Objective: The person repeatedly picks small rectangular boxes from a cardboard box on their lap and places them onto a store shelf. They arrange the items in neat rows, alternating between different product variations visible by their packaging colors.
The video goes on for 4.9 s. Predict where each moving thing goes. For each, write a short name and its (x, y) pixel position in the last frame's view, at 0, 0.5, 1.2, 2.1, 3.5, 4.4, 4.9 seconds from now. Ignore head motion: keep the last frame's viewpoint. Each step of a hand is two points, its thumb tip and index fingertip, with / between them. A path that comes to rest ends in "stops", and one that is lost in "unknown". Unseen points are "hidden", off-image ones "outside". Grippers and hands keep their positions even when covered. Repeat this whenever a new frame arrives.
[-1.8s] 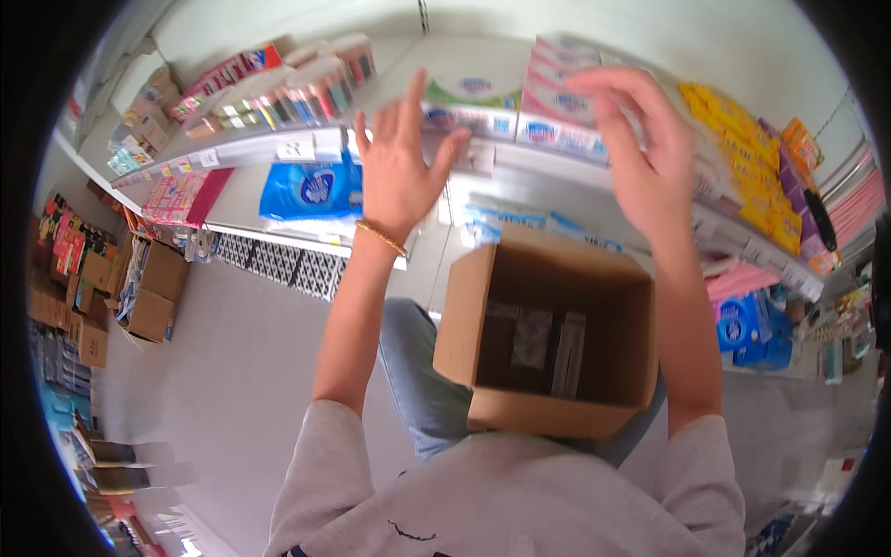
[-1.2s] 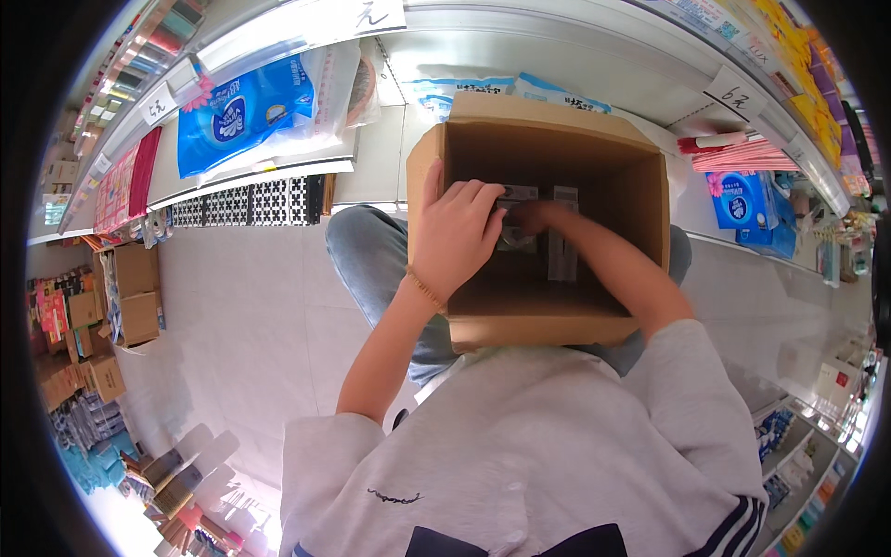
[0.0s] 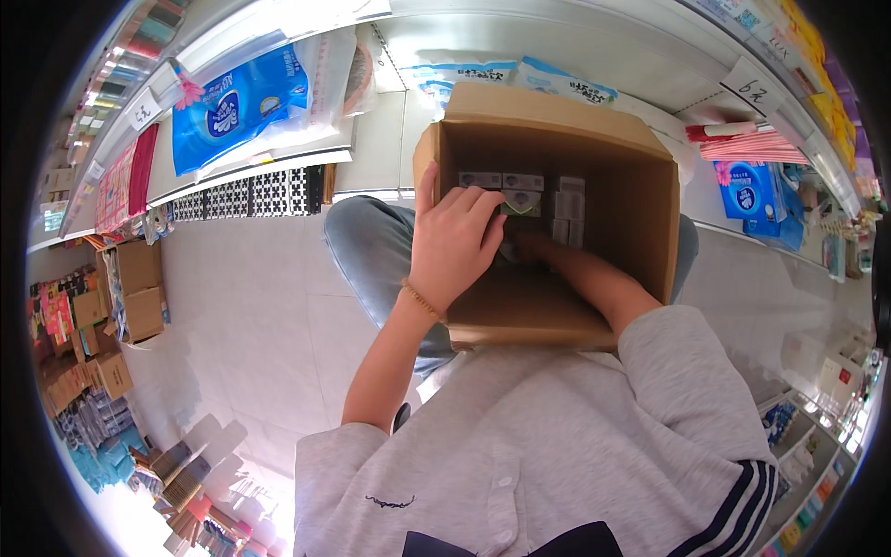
green and white soap box: (519, 212) (511, 219) (564, 209) hidden hidden hidden outside
green and white soap box: hidden hidden hidden (517, 260) hidden (509, 212) (526, 216)
left hand: (496, 214)/(499, 203) (502, 196)/(500, 179) (532, 235)/(556, 153) outside (535, 213)/(535, 202) (501, 221)/(505, 204) (517, 241)/(517, 230)
right hand: (513, 258)/(507, 244) (506, 220)/(502, 208) (579, 248)/(583, 163) unknown

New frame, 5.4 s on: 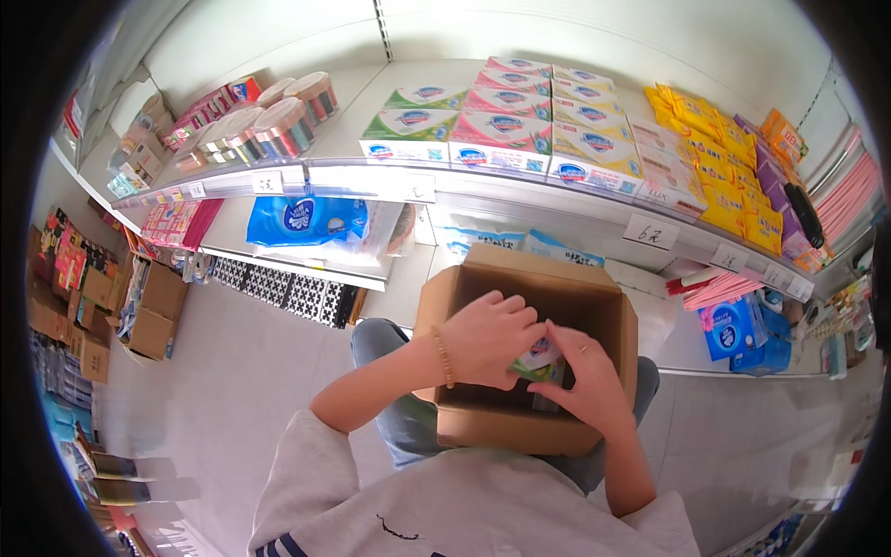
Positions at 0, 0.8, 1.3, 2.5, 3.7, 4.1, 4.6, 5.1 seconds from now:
green and white soap box: (537, 356) (451, 49) (445, 66) hidden hidden hidden hidden hidden
green and white soap box: (518, 334) (518, 334) (518, 334) (518, 334) (509, 340) (511, 368) (539, 353) (530, 342)
left hand: (505, 374)/(533, 333) (468, 121)/(467, 101) (469, 120)/(467, 99) (475, 141)/(475, 104) (492, 364)/(505, 351) (511, 366)/(513, 366) (523, 352)/(533, 348) (501, 375)/(518, 310)
right hand: (537, 386)/(548, 324) (460, 66)/(454, 33) (453, 76)/(448, 54) (553, 334)/(537, 318) (523, 408)/(517, 394) (534, 394)/(530, 376) (553, 376)/(563, 344) (550, 384)/(569, 321)

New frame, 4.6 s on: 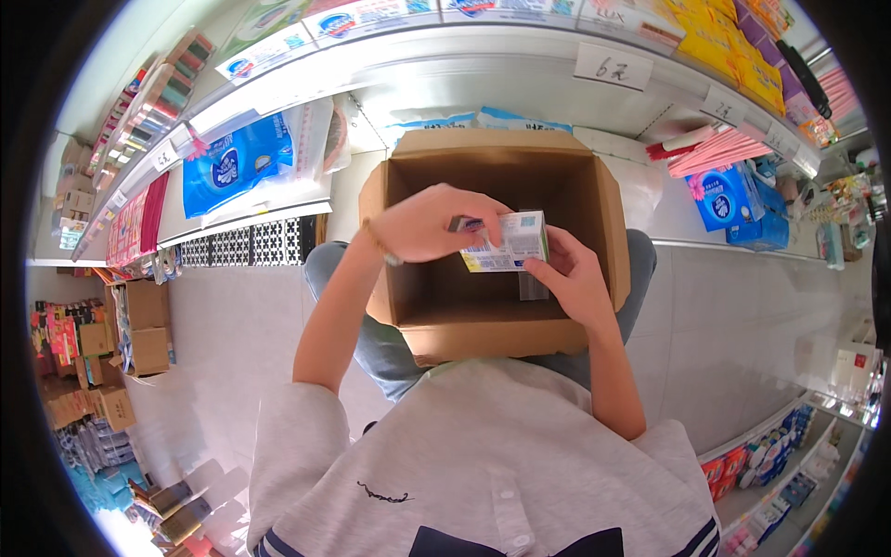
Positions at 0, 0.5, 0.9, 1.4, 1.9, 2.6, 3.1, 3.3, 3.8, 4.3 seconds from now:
green and white soap box: (504, 241) (480, 231) (447, 201) outside outside hidden hidden hidden hidden hidden
left hand: (482, 244)/(492, 236) (457, 278)/(457, 195) (422, 247)/(429, 168) outside outside outside (553, 247)/(558, 237) (515, 287)/(514, 282) (505, 301)/(525, 293) (505, 301)/(515, 288)
right hand: (527, 266)/(531, 225) (520, 278)/(525, 196) (523, 221)/(504, 148) outside outside outside (524, 302)/(535, 307) (514, 309)/(525, 315) (514, 311)/(516, 304) (513, 313)/(514, 301)

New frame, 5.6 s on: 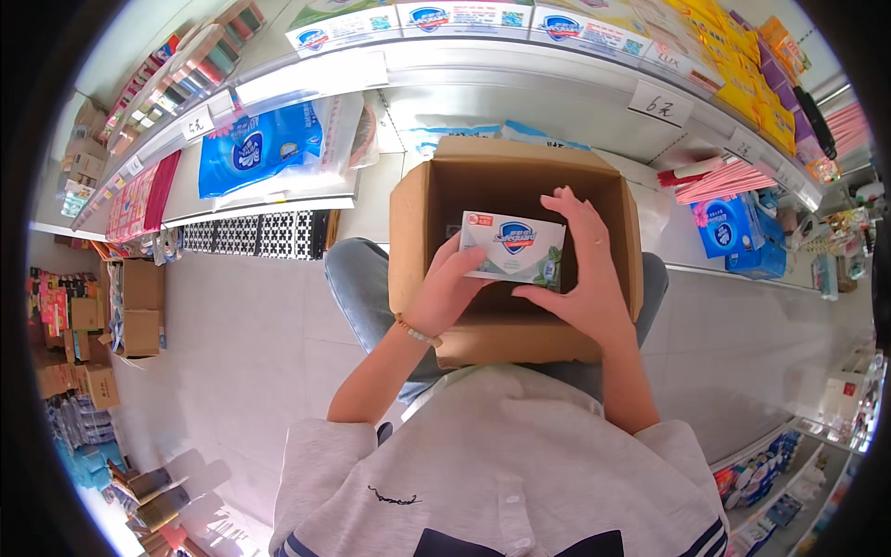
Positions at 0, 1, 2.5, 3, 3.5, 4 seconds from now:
gray and white soap box: (512, 249) outside (270, 32) (265, 41) hidden hidden
left hand: (481, 246)/(499, 226) (462, 25)/outside (318, 69)/(266, 42) (299, 59)/(265, 34) (473, 203)/(470, 174) (484, 235)/(487, 225)
right hand: (523, 284)/(548, 197) outside (290, 43)/(290, 11) (292, 58)/(299, 35) (519, 221)/(514, 222) (535, 282)/(532, 277)

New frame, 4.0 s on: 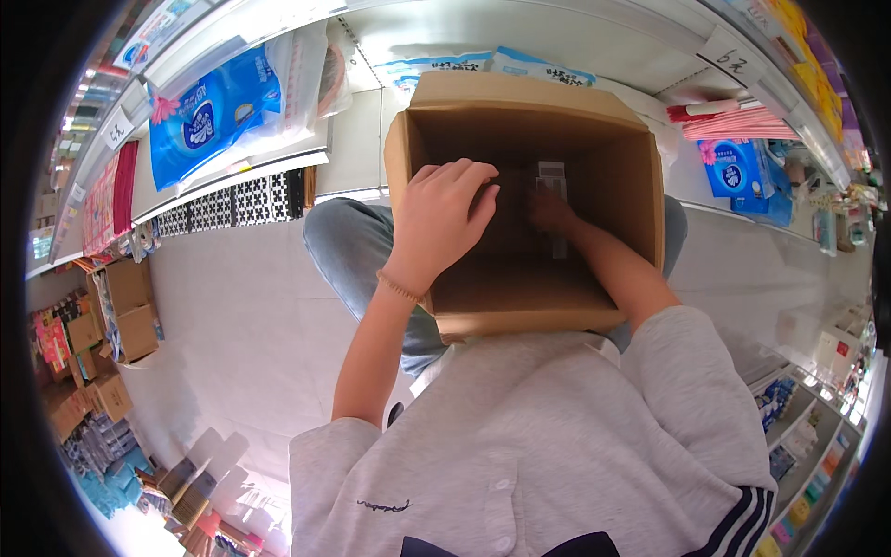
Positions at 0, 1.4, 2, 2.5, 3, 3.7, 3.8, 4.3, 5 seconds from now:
gray and white soap box: (544, 209) (525, 200) hidden outside hidden hidden hidden hidden hidden
gray and white soap box: hidden hidden (530, 222) (530, 222) (530, 222) (535, 189) (534, 187) (520, 188) (563, 194)
left hand: (489, 188)/(491, 177) (502, 234)/(522, 164) outside outside unknown
right hand: (536, 221)/(533, 214) (552, 232)/(554, 164) unknown

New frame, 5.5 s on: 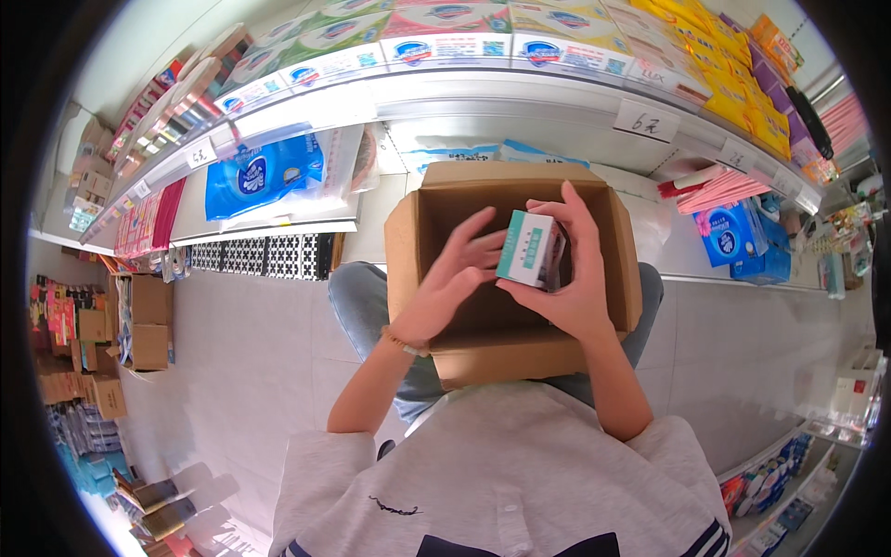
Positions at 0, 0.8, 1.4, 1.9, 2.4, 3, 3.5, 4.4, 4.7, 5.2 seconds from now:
gray and white soap box: (532, 251) (375, 130) outside (308, 8) (309, 6) hidden hidden hidden hidden hidden
gray and white soap box: (554, 303) (554, 303) (554, 303) (554, 303) (554, 303) (554, 303) (549, 306) (541, 318) (539, 313) (542, 281)
left hand: (478, 269)/(488, 212) (291, 146)/(374, 86) (327, 36)/(319, 29) (315, 41)/(309, 34) (315, 37)/(311, 28) (533, 256)/(536, 247) (535, 318)/(544, 316) (529, 322)/(540, 318) (522, 321)/(532, 318) (497, 290)/(525, 284)
right hand: (501, 286)/(558, 184) (438, 179)/(387, 62) outside (318, 13)/outside outside (532, 310)/(533, 311) (503, 345)/(515, 328) (505, 349)/(520, 334) (506, 340)/(521, 328) (552, 318)/(588, 255)

